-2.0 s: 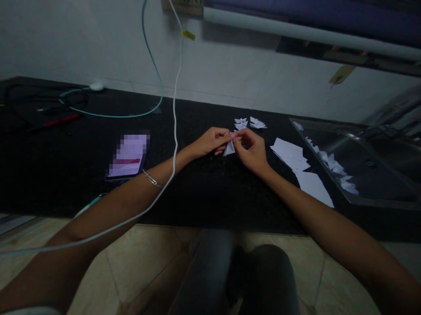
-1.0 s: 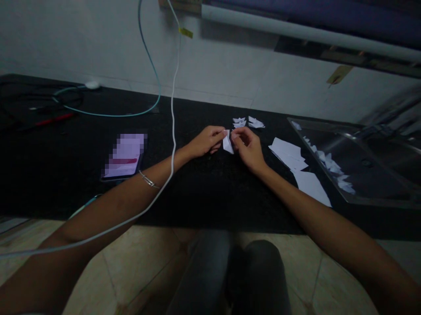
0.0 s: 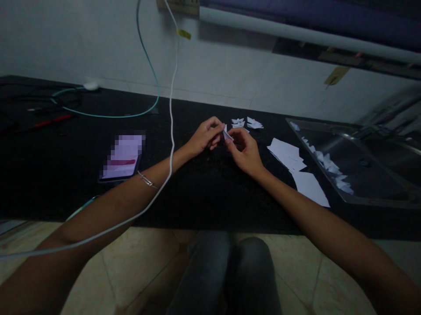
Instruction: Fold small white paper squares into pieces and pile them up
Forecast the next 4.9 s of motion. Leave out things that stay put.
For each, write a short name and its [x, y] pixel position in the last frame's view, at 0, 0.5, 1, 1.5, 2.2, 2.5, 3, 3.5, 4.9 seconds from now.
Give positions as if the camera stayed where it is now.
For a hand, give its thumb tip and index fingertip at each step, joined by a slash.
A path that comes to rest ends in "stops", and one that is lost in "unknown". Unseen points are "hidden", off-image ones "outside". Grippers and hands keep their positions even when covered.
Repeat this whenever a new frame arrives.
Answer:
small folded white paper: [227, 135] [229, 135] [230, 140] [230, 140] [232, 141] [229, 137] [225, 142] [225, 144] [227, 141]
left hand: [228, 125]/[221, 131] [227, 124]/[225, 130] [232, 130]/[228, 131] [231, 129]/[229, 131] [235, 134]/[230, 137] [231, 126]/[225, 132] [232, 130]/[228, 132] [234, 130]/[228, 133] [233, 134]/[226, 153]
right hand: [225, 140]/[226, 137] [230, 135]/[232, 134] [228, 134]/[231, 137] [228, 136]/[229, 131] [228, 134]/[236, 131] [229, 138]/[234, 136] [222, 143]/[227, 143] [225, 142]/[225, 140] [230, 139]/[230, 140]

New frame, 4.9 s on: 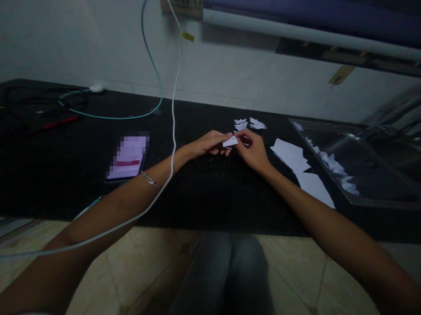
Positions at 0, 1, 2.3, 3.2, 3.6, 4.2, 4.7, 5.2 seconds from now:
small folded white paper: [230, 142] [226, 136] [233, 133] stops
left hand: [236, 135]/[229, 153] [232, 131]/[224, 144] [232, 134]/[229, 135] [230, 135]/[229, 129] [231, 135]/[228, 131] [231, 133]/[231, 135] stops
right hand: [233, 139]/[233, 141] [231, 142]/[230, 132] [235, 133]/[236, 134] stops

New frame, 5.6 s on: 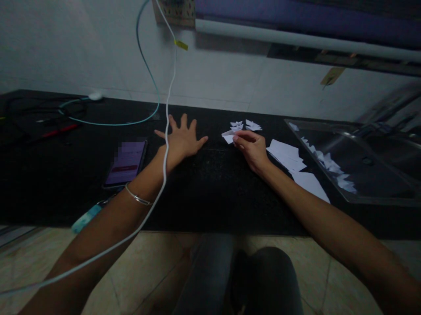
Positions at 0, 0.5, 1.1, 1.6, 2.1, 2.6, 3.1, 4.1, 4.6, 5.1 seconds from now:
small folded white paper: [228, 136] [229, 137] [227, 138] [227, 139] [226, 139] [226, 140] [224, 138] [224, 139] [221, 143] [225, 144]
left hand: [210, 136]/[196, 120] [196, 132]/[182, 123] [228, 140]/[231, 139] [227, 136]/[229, 133] [227, 137]/[229, 135] [223, 136]/[225, 137] [235, 139]/[226, 155] [225, 128]/[222, 155] [226, 131]/[219, 157] [228, 133]/[222, 155]
right hand: [233, 137]/[235, 135] [233, 138]/[234, 136] [230, 139]/[232, 137] [230, 139]/[232, 136] [230, 139]/[230, 136] [229, 140]/[228, 137] [230, 140]/[230, 137] [226, 139]/[229, 141] [223, 147]/[226, 148] [223, 145]/[226, 150]

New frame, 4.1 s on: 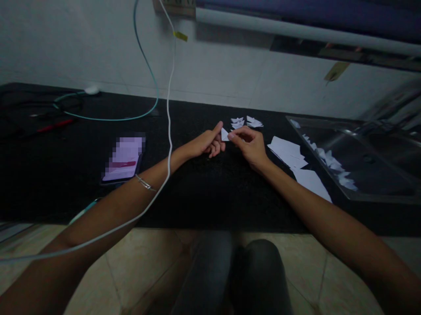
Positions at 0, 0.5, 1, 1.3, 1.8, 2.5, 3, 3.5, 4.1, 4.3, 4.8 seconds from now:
small folded white paper: [224, 135] [222, 139] [226, 140] [228, 142] [229, 136] [230, 136] [229, 140] [229, 140] [225, 140] [225, 144] [227, 141]
left hand: [226, 124]/[222, 151] [227, 126]/[220, 154] [229, 129]/[222, 152] [233, 132]/[222, 154] [238, 138]/[225, 150] [234, 141]/[228, 149] [233, 129]/[231, 153] [235, 132]/[231, 155] [234, 138]/[222, 155] [236, 144]/[222, 159] [233, 136]/[222, 153]
right hand: [227, 135]/[230, 137] [223, 143]/[226, 144] [223, 141]/[227, 147] [221, 146]/[226, 149] [225, 137]/[232, 143] [228, 138]/[231, 140] [228, 142]/[233, 148] [231, 141]/[233, 143] [226, 141]/[228, 146] [227, 139]/[229, 145] [227, 136]/[231, 143]

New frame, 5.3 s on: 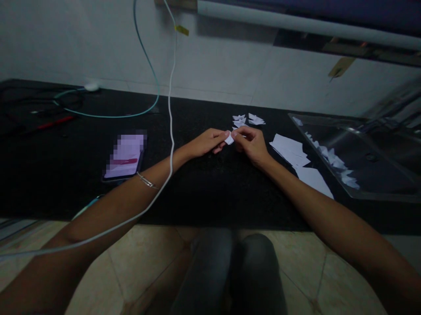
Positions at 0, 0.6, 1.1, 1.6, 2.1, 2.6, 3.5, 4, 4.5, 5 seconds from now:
small folded white paper: [229, 138] [223, 131] [224, 138] [226, 140] [226, 140] [225, 139] [227, 139] [228, 137] stops
left hand: [234, 132]/[222, 148] [226, 114]/[219, 135] [226, 125]/[220, 139] [229, 130]/[226, 141] [228, 131]/[224, 137] [232, 124]/[227, 152] [232, 125]/[227, 153] [232, 125]/[232, 152] [236, 130]/[232, 154] [237, 128]/[231, 152]
right hand: [230, 133]/[232, 139] [228, 136]/[231, 138] [223, 139]/[228, 139] [223, 140]/[229, 140] [226, 140]/[230, 147] [222, 137]/[227, 143] [223, 135]/[230, 143] [227, 133]/[230, 135] [223, 138]/[231, 147] [228, 135]/[232, 142]

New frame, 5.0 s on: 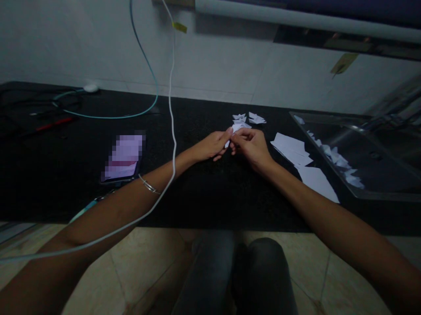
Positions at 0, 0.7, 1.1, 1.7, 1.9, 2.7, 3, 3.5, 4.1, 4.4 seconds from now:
small folded white paper: [230, 136] [229, 134] [227, 139] [229, 135] [229, 136] [227, 142] [229, 138] [229, 139] [260, 120] [256, 125]
left hand: [237, 127]/[232, 152] [235, 123]/[232, 149] [235, 129]/[230, 147] [232, 121]/[234, 142] [235, 128]/[230, 140] [232, 128]/[225, 143] [230, 119]/[222, 141] [229, 124]/[221, 145] [228, 124]/[223, 146] [229, 127]/[224, 148]
right hand: [228, 135]/[233, 142] [229, 130]/[233, 141] [229, 132]/[232, 143] [228, 134]/[231, 133] [228, 134]/[230, 132] [228, 139]/[229, 137] [231, 137]/[229, 136] [233, 137]/[230, 138] [261, 119]/[260, 119] [259, 124]/[259, 123]

